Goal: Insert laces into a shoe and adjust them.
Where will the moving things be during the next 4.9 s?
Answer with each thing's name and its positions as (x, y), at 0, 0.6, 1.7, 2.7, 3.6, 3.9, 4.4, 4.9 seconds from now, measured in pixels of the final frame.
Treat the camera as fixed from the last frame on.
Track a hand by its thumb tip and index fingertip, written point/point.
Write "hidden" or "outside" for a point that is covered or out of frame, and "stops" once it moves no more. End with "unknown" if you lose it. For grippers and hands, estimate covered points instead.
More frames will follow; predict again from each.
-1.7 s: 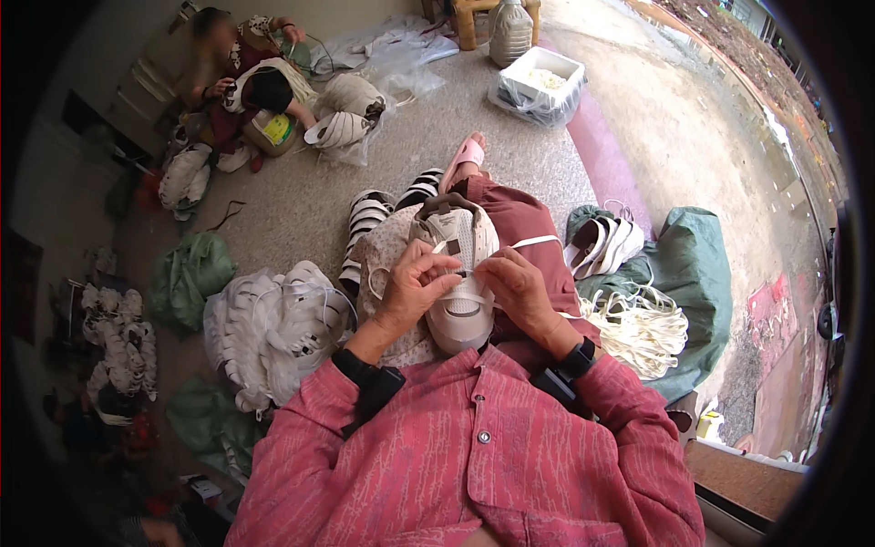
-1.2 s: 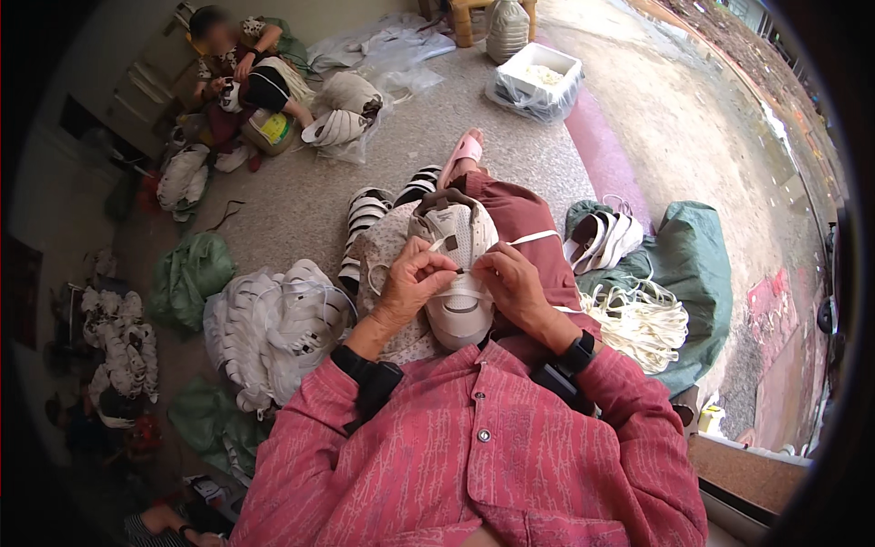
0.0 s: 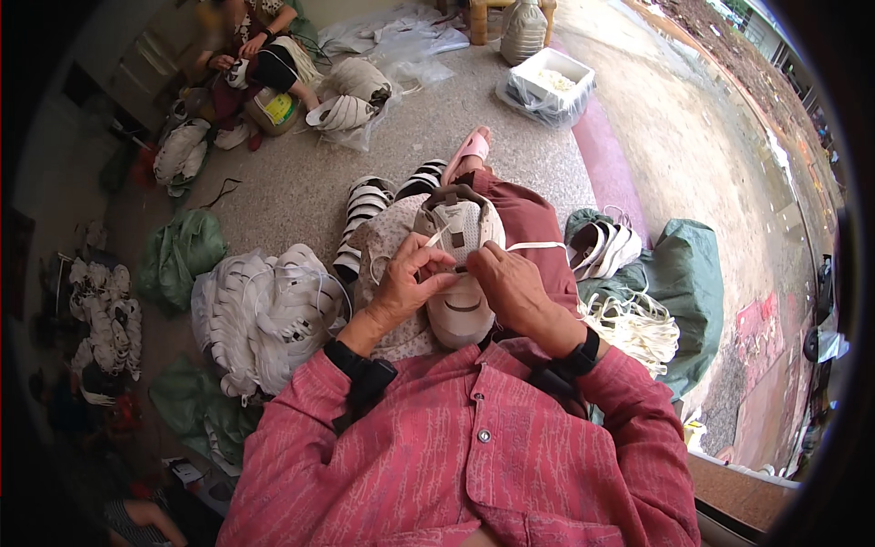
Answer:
flat white shoelace: (461, 271) (434, 268) (455, 272) (474, 270) stops
left hand: (453, 278)/(450, 262) (292, 263)/(289, 261) (242, 316)/(242, 321) (456, 254)/(462, 248) (473, 266)/(473, 264) stops
right hand: (482, 275)/(472, 266) (489, 281)/(486, 264) (730, 309)/(723, 292) (533, 255)/(527, 254) (491, 280)/(488, 285) (488, 277)/(485, 287) (489, 278)/(485, 284) (489, 278)/(488, 270)

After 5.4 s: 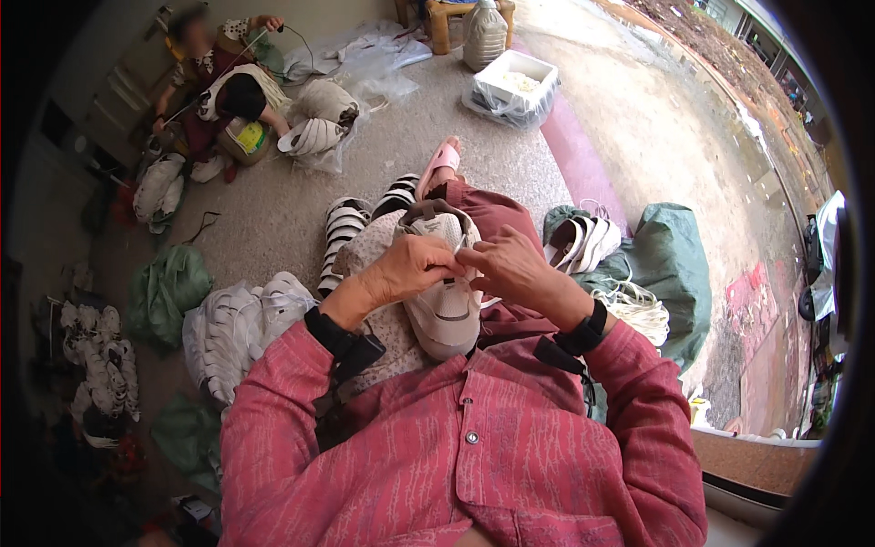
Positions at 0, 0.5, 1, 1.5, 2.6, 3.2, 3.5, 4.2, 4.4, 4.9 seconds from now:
flat white shoelace: (454, 279) (456, 276) (438, 283) (435, 285) (441, 285) (444, 280) (435, 286) (442, 282) (444, 263) (447, 262)
left hand: (453, 275)/(458, 270) (458, 268)/(461, 259) (431, 216)/(432, 219) (406, 285)/(409, 270) (427, 278)/(423, 281) (428, 293)/(431, 266) (422, 295)/(424, 274) (434, 285)/(424, 270) (438, 274)/(431, 264) (446, 276)/(442, 268)
right hand: (472, 281)/(468, 262) (468, 274)/(475, 262) (472, 286)/(470, 266) (461, 285)/(462, 271) (451, 266)/(456, 272) (455, 198)/(448, 208) (436, 259)/(430, 265) (439, 265)/(441, 262) (451, 227)/(453, 239) (454, 222)/(447, 235)

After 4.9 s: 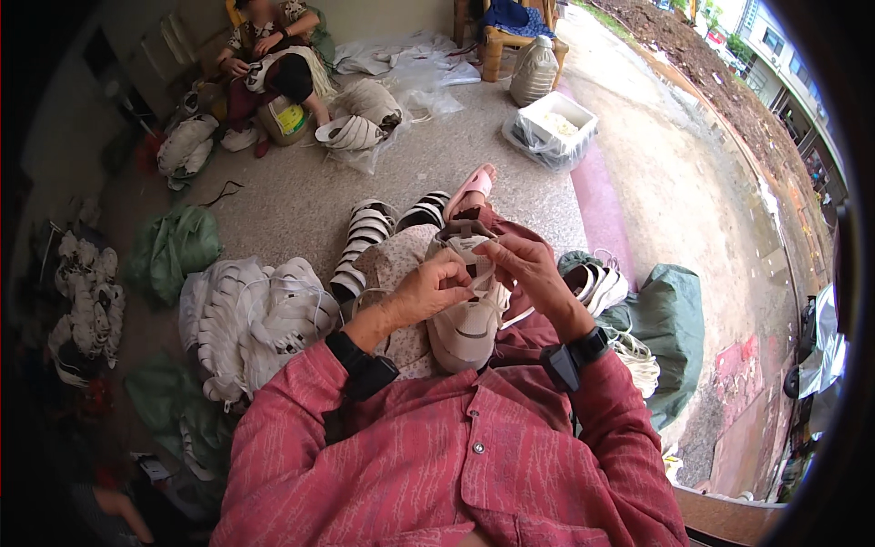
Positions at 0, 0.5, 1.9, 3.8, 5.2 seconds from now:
flat white shoelace: (476, 282) (468, 283) (524, 263) (496, 271) (467, 286)
left hand: (471, 294)/(468, 287) (470, 275)/(467, 278) (470, 358)/(486, 329) (453, 297)/(452, 289) (449, 297)/(455, 288)
right hand: (493, 246)/(482, 256) (474, 273)/(472, 271) (715, 46)/(700, 36) unknown

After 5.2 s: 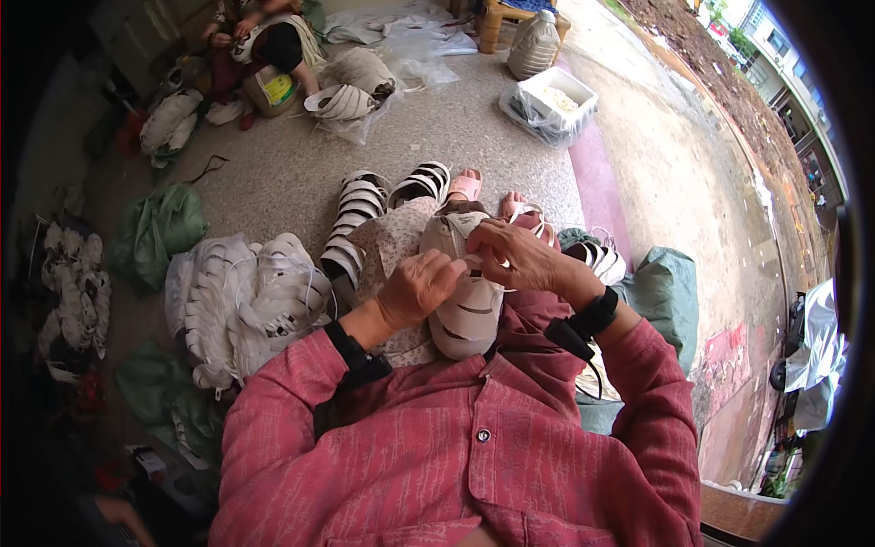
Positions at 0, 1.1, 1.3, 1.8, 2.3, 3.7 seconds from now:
flat white shoelace: (473, 267) (490, 269) (497, 265) (498, 259) (498, 265) (510, 244)
left hand: (453, 278)/(461, 269) (478, 291)/(471, 257) (481, 296)/(479, 239) (484, 312)/(486, 231) (485, 312)/(487, 228) (491, 314)/(478, 221)
right hand: (483, 267)/(476, 253) (497, 282)/(499, 275) (493, 281)/(496, 273) (488, 288)/(491, 284) (505, 293)/(500, 280) (525, 242)/(514, 243)

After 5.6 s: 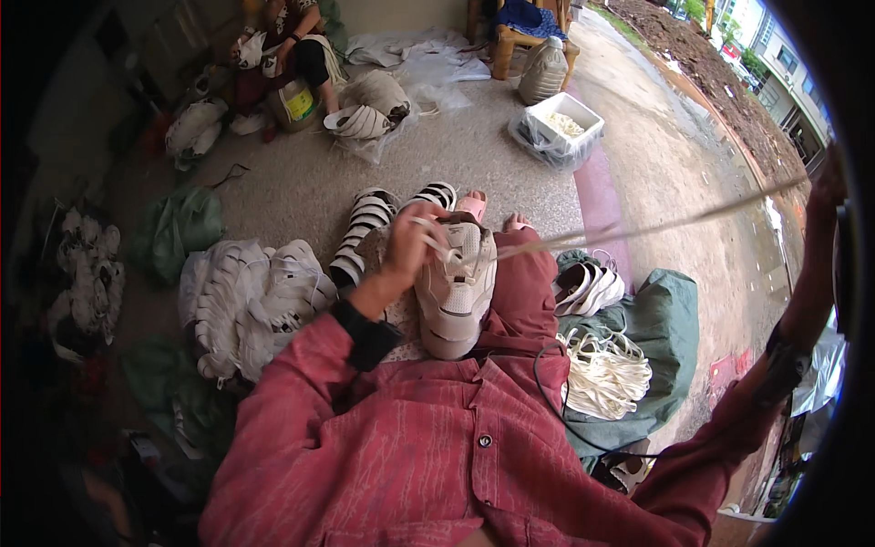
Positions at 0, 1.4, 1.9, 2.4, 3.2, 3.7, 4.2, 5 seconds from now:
white and beige sneaker upper: (455, 286) (462, 295) stops
flat white shoelace: (495, 254) (485, 284) (482, 282) (492, 284) (495, 282) (494, 285) (475, 274) (471, 271)
left hand: (432, 205)/(446, 214) (478, 273)/(477, 260) (475, 274)/(479, 269) (480, 277)/(482, 271) (483, 272)/(486, 267) (490, 278)/(493, 271) (385, 190)/(391, 188) (458, 263)/(453, 252)

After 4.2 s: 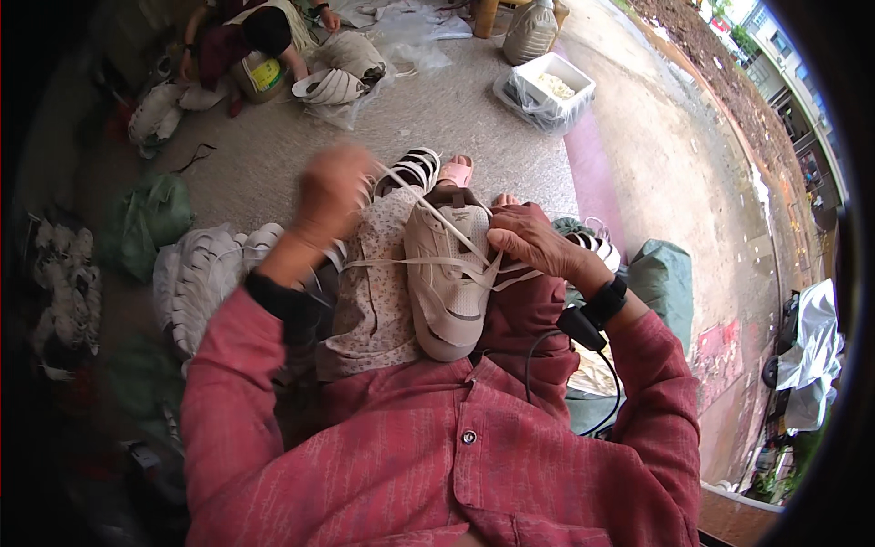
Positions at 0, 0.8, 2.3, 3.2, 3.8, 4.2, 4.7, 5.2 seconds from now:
flat white shoelace: (468, 263) (464, 261) (456, 263) (442, 274) (447, 280) (452, 272) (448, 274) (439, 280)
left hand: (358, 171)/(365, 168) (449, 251)/(442, 240) (179, 294)/(182, 284) (423, 253)/(426, 259) (432, 268)/(425, 288) (433, 265)/(428, 253) (429, 273)/(444, 241) (436, 272)/(431, 250)
right hand: (494, 235)/(496, 239) (512, 247)/(493, 231) (674, 295)/(670, 301) (459, 280)/(459, 265) (450, 297)/(452, 273) (450, 301)/(451, 273) (468, 250)/(464, 241) (448, 265)/(448, 262)

